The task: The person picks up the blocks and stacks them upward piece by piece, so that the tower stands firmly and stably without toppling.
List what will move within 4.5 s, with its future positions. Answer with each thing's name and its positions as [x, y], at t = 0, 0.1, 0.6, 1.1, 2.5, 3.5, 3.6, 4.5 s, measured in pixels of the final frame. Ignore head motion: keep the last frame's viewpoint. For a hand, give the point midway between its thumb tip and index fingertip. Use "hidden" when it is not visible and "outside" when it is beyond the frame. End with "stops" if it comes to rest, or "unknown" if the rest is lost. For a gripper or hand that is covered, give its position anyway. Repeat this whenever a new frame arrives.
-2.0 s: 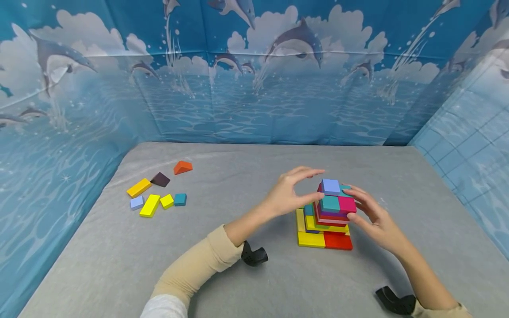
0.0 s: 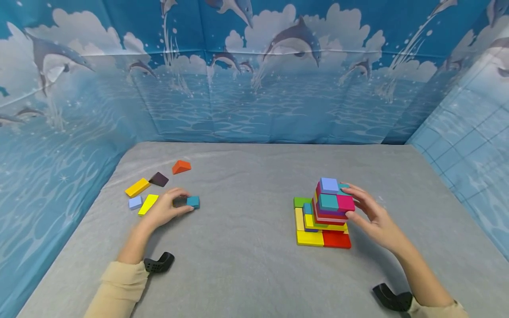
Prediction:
teal square block: [193, 202] [202, 199] [281, 176] [343, 178] [344, 186] stops
left hand: [201, 202] [210, 198] [288, 177] [348, 181] [347, 186] [277, 183] [254, 184] [176, 202]

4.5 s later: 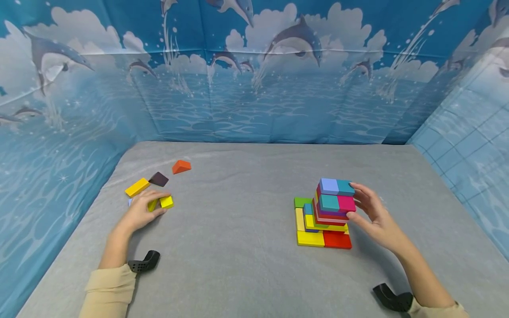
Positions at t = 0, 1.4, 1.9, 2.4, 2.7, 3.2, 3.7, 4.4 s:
yellow square block: [167, 202] [288, 193] [329, 201] stops
left hand: [176, 202] [298, 196] [338, 205] [340, 203] [340, 201] [341, 199] [266, 182] [152, 196]

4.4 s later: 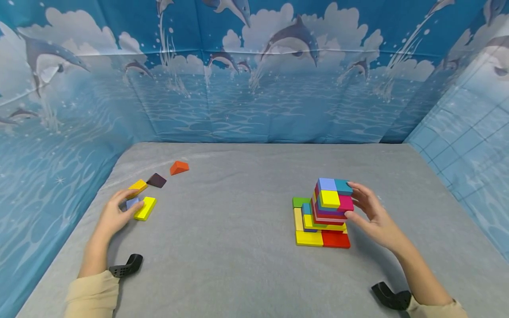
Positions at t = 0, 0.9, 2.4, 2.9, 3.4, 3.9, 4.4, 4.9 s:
light blue square block: [133, 204] [132, 208] [306, 183] [349, 197] stops
left hand: [149, 197] [143, 207] [315, 186] [357, 200] [360, 202] [351, 199] [339, 196] [324, 192]

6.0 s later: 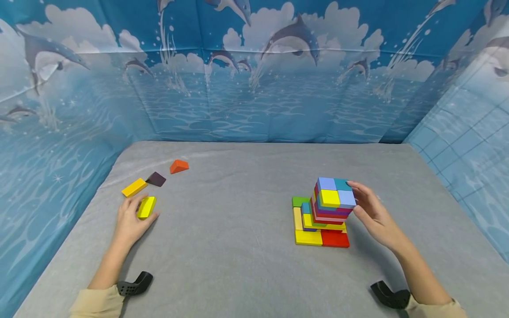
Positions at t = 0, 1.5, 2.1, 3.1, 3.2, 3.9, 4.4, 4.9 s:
long bright yellow block: [146, 208] [274, 173] [338, 178] stops
long golden yellow block: [134, 187] [134, 187] [134, 187] [134, 187] [134, 187] [134, 187] [134, 187] [146, 172]
left hand: [160, 205] [277, 177] [340, 180] [298, 168] [274, 163] [151, 177] [139, 189] [152, 174]

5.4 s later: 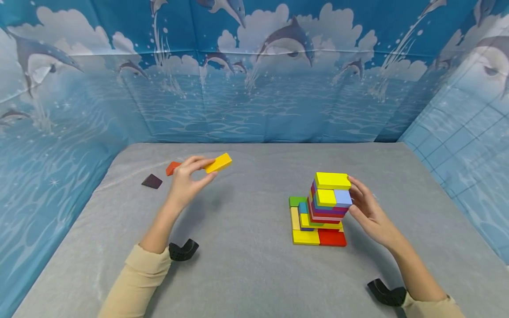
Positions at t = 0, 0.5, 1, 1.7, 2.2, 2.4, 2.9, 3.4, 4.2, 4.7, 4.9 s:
long golden yellow block: [219, 163] [303, 188] [332, 195] [337, 194] stops
orange triangular block: [172, 168] [172, 168] [172, 168] [172, 168] [172, 168] [172, 168] [172, 168] [172, 168] [176, 169] [198, 162] [228, 159]
left hand: [223, 168] [306, 190] [334, 200] [339, 198] [339, 199] [338, 199] [330, 195] [224, 160] [184, 168] [208, 163] [235, 158]

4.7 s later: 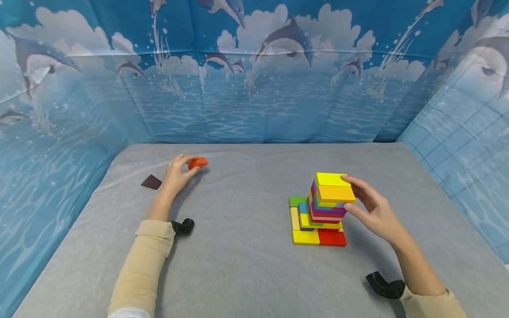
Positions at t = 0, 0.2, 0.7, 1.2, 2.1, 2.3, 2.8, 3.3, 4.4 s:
orange triangular block: [198, 163] [228, 159] [304, 164] [329, 173] [333, 176] stops
dark brown triangular block: [151, 182] [151, 182] [151, 182] [151, 182] [151, 182] [151, 182] [151, 182] [151, 182] [166, 178]
left hand: [207, 163] [235, 158] [310, 163] [338, 172] [344, 177] [341, 176] [250, 159] [178, 171] [175, 176]

